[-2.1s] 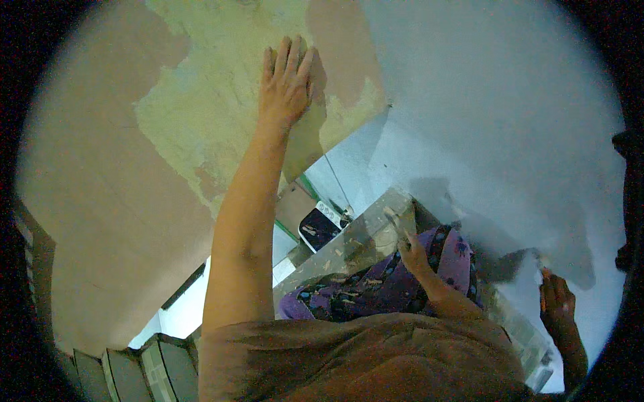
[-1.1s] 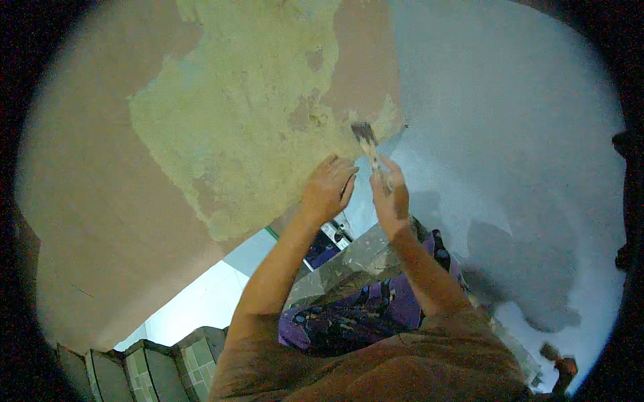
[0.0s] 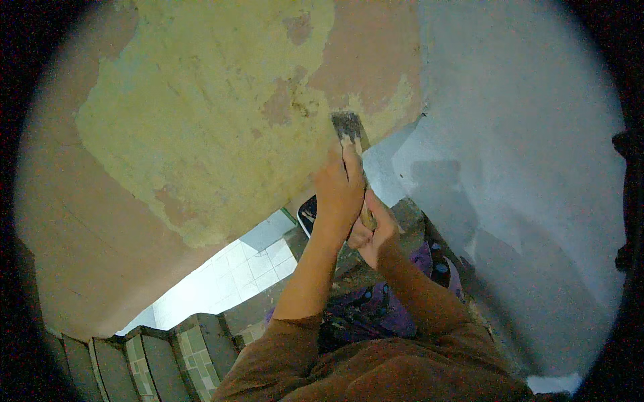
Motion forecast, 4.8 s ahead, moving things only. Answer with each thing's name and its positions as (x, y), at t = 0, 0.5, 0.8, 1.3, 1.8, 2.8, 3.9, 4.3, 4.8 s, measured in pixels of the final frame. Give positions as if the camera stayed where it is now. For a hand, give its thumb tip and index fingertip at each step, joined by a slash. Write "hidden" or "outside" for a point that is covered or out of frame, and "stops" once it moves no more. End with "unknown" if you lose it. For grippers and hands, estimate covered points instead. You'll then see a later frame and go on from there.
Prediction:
paint-stained metal scraper: (356, 161) (358, 162) (358, 163) (366, 166) (379, 158) (385, 150) (380, 163) (370, 162) (374, 151)
left hand: (350, 147)/(348, 150) (351, 148)/(350, 155) (350, 149)/(351, 156) (365, 150)/(361, 155) (379, 148)/(370, 154) (385, 138)/(377, 144) (377, 147)/(371, 157) (367, 151)/(361, 149) (365, 139)/(365, 145)
right hand: (367, 190)/(358, 199) (372, 190)/(359, 199) (369, 194)/(357, 202) (375, 195)/(363, 207) (391, 188)/(372, 201) (393, 180)/(382, 201) (387, 190)/(373, 198) (377, 190)/(365, 200) (381, 185)/(366, 197)

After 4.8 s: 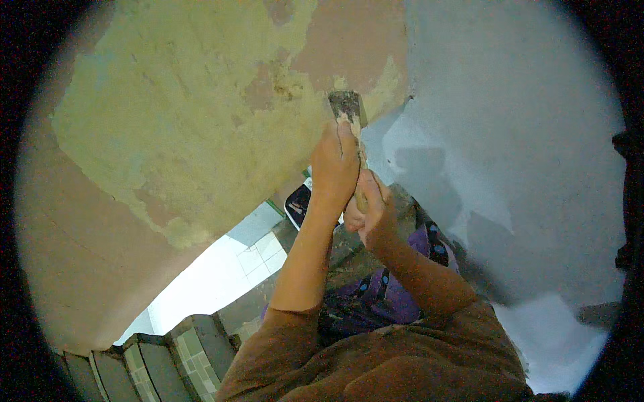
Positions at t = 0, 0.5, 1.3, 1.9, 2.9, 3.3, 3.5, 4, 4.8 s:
paint-stained metal scraper: (356, 139) (356, 138) (354, 137) (358, 134) (409, 95) (392, 90) (386, 92) (384, 79) (380, 84)
left hand: (345, 127)/(346, 132) (345, 125)/(344, 134) (345, 125)/(344, 129) (359, 144)/(351, 125) (336, 68)/(329, 33) (323, 76)/(317, 38) (325, 85)/(320, 44) (326, 78)/(321, 38) (324, 81)/(318, 37)
right hand: (365, 174)/(349, 187) (365, 173)/(350, 186) (361, 169)/(352, 183) (368, 171)/(355, 177) (403, 112)/(412, 93) (398, 111)/(397, 90) (391, 110)/(387, 89) (386, 102)/(381, 85) (388, 108)/(381, 92)

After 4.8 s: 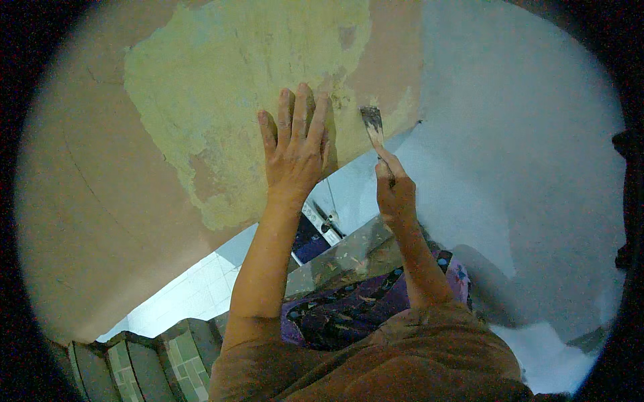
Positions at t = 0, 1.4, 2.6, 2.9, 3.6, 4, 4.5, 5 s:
paint-stained metal scraper: (378, 144) (371, 149) (375, 140) (378, 126) (373, 123) (367, 142) (376, 122) (386, 139)
right hand: (382, 168)/(379, 151) (378, 161)/(374, 139) (382, 155)/(376, 135) (385, 149)/(378, 131) (378, 150)/(372, 129) (373, 163)/(368, 143) (384, 149)/(379, 131) (389, 155)/(386, 139)

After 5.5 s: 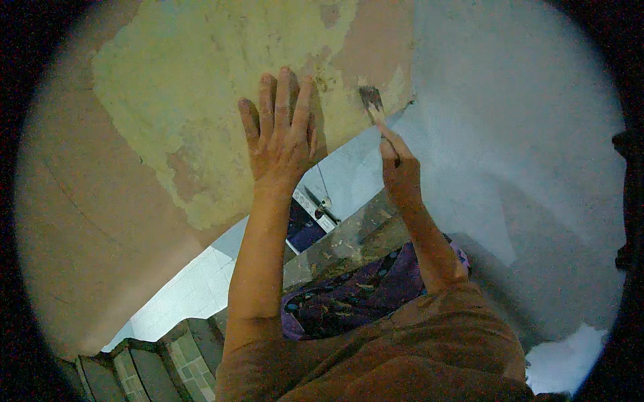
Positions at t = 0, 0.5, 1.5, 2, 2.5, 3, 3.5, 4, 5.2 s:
paint-stained metal scraper: (380, 123) (380, 119) (377, 146) (385, 127) (393, 105) (385, 37) (378, 45) (377, 41) (366, 44)
right hand: (386, 142)/(381, 125) (386, 141)/(381, 121) (382, 159)/(380, 144) (388, 150)/(385, 134) (393, 133)/(393, 106) (389, 59)/(383, 40) (386, 68)/(381, 52) (381, 63)/(375, 43) (372, 68)/(369, 49)

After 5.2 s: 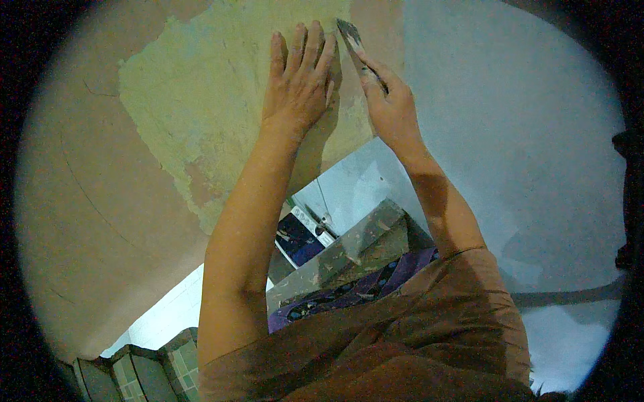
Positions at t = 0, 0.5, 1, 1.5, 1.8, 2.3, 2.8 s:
paint-stained metal scraper: (360, 54) (368, 38) outside outside outside hidden hidden
right hand: (366, 77)/(363, 60) (373, 54)/(371, 38) (390, 0)/outside outside (397, 5)/outside outside outside

